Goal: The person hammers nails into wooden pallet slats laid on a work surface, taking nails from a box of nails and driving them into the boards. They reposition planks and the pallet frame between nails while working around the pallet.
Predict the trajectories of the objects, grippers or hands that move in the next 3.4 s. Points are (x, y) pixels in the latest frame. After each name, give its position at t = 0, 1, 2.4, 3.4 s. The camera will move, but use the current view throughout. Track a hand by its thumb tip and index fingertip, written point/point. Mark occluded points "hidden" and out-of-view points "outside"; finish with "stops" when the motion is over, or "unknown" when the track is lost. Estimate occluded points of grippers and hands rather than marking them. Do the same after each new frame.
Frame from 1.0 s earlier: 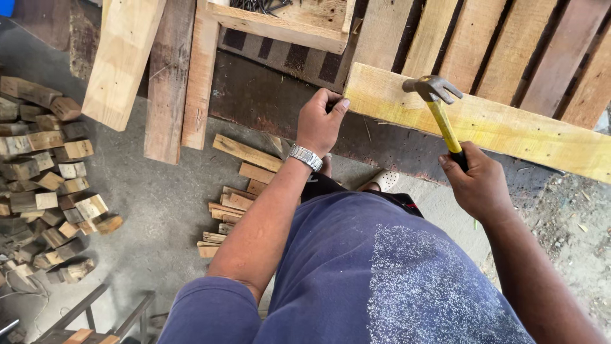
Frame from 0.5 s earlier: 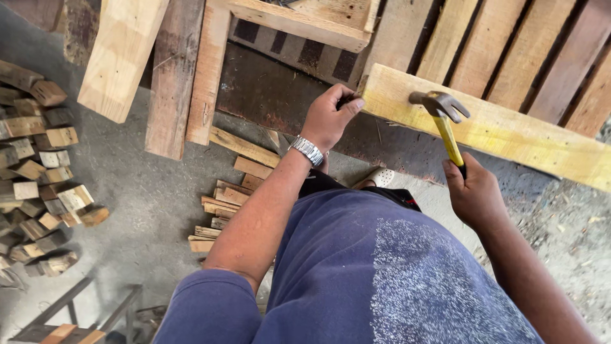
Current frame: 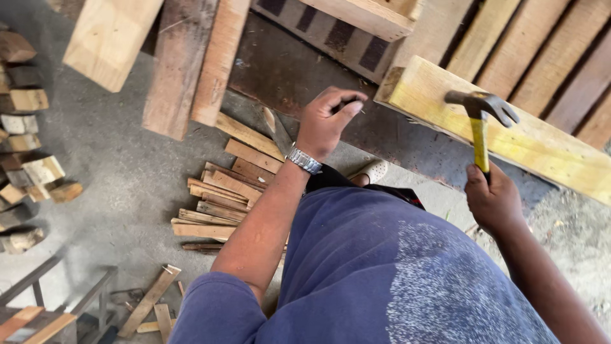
claw hammer with yellow handle: (479, 132) (460, 135) (470, 136) (459, 149)
small dark nail: (361, 110) (420, 91) (429, 100) (424, 103)
left hand: (358, 106)/(361, 99) (431, 99)/(435, 94) (433, 106)/(438, 102) (405, 81)/(408, 59)
right hand: (467, 168)/(469, 184) (456, 171)/(450, 183) (475, 185)/(479, 195) (462, 187)/(464, 194)

